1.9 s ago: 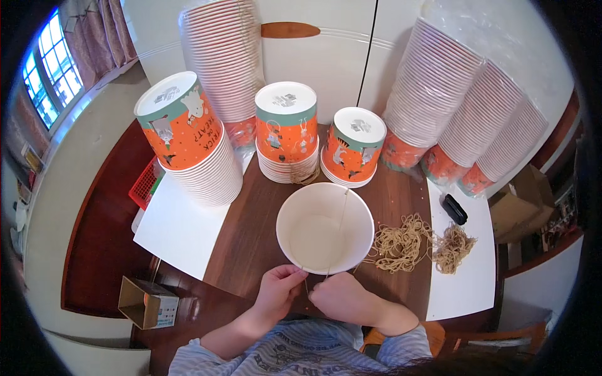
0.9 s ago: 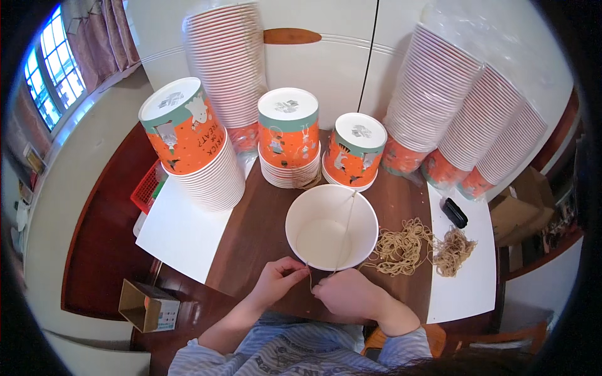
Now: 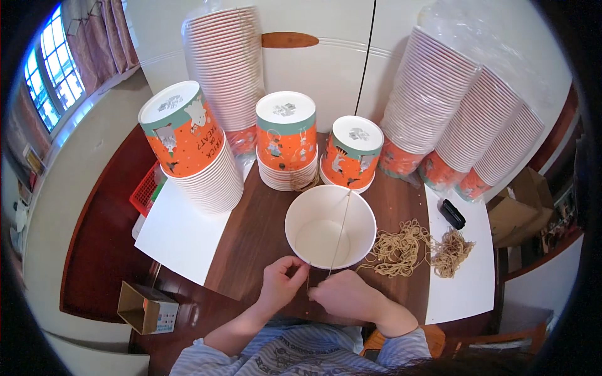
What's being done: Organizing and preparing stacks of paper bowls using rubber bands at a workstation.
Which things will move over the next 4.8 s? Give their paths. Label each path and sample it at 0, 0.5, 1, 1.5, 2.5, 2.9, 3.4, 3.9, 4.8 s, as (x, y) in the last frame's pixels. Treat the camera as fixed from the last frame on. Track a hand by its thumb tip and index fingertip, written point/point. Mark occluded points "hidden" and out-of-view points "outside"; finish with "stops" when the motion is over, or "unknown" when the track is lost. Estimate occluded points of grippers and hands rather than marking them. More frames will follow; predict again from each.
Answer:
orange Halloween paper bucket with twine handle: (330, 227) (331, 226) (305, 210) (307, 103) (292, 123) (288, 127) (286, 126) (288, 122) (290, 127)
left hand: (306, 267)/(305, 268) (280, 242)/(294, 230) (258, 200)/(268, 192) (284, 205)/(289, 205) (289, 208)/(289, 207) (268, 183)/(267, 177) (269, 169)/(261, 162) (276, 170)/(262, 156) (276, 172)/(262, 158)
right hand: (324, 300)/(324, 299) (353, 268)/(353, 259) (352, 151)/(347, 164) (325, 88)/(319, 90) (330, 107)/(329, 112) (329, 118)/(332, 114) (308, 105)/(318, 110) (322, 100)/(323, 107) (318, 100)/(317, 107)

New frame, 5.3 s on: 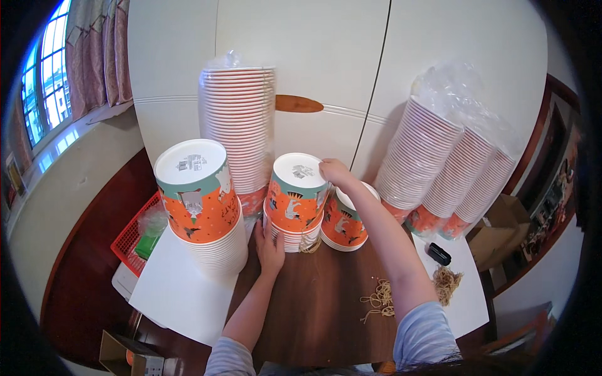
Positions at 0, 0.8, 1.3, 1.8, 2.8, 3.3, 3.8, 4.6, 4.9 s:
left hand: (280, 234)/(266, 218) (281, 235)/(265, 218) (283, 239)/(274, 231) (284, 244)/(283, 232) (290, 241)/(291, 236) (283, 239)/(282, 235) (287, 239)/(289, 235) stops
right hand: (322, 164)/(318, 167) (330, 161)/(332, 156) (313, 240)/(316, 235) (311, 240)/(314, 233) (302, 243)/(302, 238) (316, 233)/(318, 231) (307, 235)/(305, 229) stops

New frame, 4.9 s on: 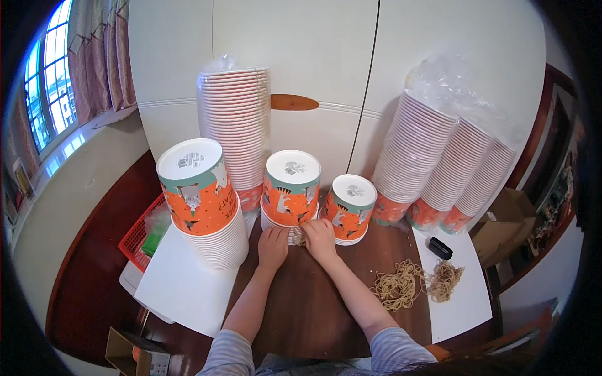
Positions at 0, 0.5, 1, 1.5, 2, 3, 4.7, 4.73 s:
orange Halloween paper bucket: (349, 207) (346, 206) (348, 216) (352, 223) (375, 191) (358, 256) (356, 245) (356, 245)
short stack of orange paper buckets: (347, 243) (347, 243) (342, 254) (349, 261) (352, 238) (360, 199) stops
left hand: (286, 234)/(287, 229) (280, 234)/(277, 230) (321, 261)/(327, 249) (326, 264)/(332, 254) (328, 263)/(333, 253) (324, 253)/(326, 242) (337, 281)/(336, 275) (337, 281)/(336, 275)
right hand: (307, 230)/(304, 224) (350, 215)/(357, 201) (359, 211)/(363, 209) (356, 222)/(361, 221) (402, 191)/(404, 189) (387, 251)/(380, 246) (357, 273)/(362, 269) (356, 274)/(361, 270)

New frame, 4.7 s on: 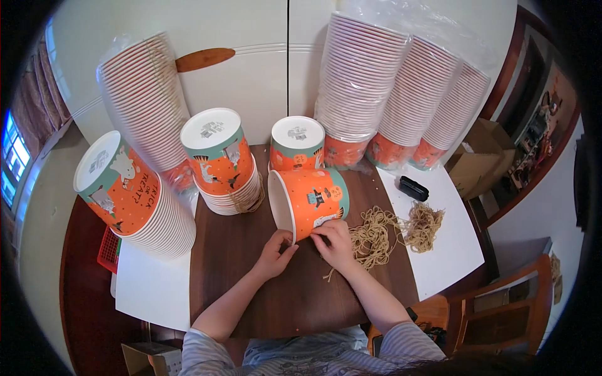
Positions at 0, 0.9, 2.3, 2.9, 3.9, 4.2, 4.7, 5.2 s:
orange Halloween paper bucket: (309, 202) (308, 204) (307, 200) (295, 203) (282, 207) stops
piece of tan twine: (330, 274) (330, 274) (327, 273) (326, 250) (322, 245) stops
left hand: (296, 246)/(292, 240) (298, 249)/(295, 242) (290, 238)/(286, 235) (297, 228)/(288, 230) (301, 224)/(301, 212) (301, 224)/(301, 211) (300, 226)/(301, 212) (297, 222)/(302, 216)
right hand: (314, 235)/(318, 231) (307, 246)/(308, 242) (334, 271)/(332, 268) (332, 238)/(330, 232) (316, 213)/(317, 210) (314, 212)/(316, 209) (312, 214)/(317, 212) (311, 218)/(315, 214)

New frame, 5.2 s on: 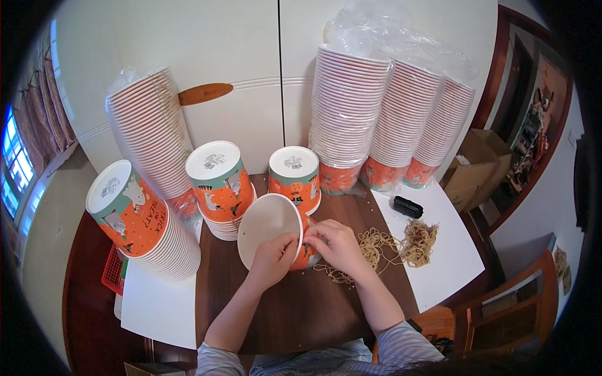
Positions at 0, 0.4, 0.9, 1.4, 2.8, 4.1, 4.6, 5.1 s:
orange Halloween paper bucket: (278, 233) (275, 244) (269, 266) (277, 262) (277, 254) stops
piece of tan twine: (315, 263) (313, 260) (303, 251) (316, 253) (318, 261) (306, 273) (306, 270) (302, 263)
left hand: (296, 244)/(299, 238) (295, 246)/(298, 245) (288, 254)/(289, 254) (282, 254)/(284, 258) (313, 270)/(316, 265) (303, 262)/(298, 259) (304, 267)/(298, 262) (299, 263)/(294, 254)
right hand: (307, 239)/(311, 236) (307, 243)/(310, 237) (309, 249)/(307, 245) (318, 245)/(317, 238) (324, 259)/(322, 254) (315, 281)/(315, 276) (310, 273)/(315, 268) (305, 265)/(312, 257)

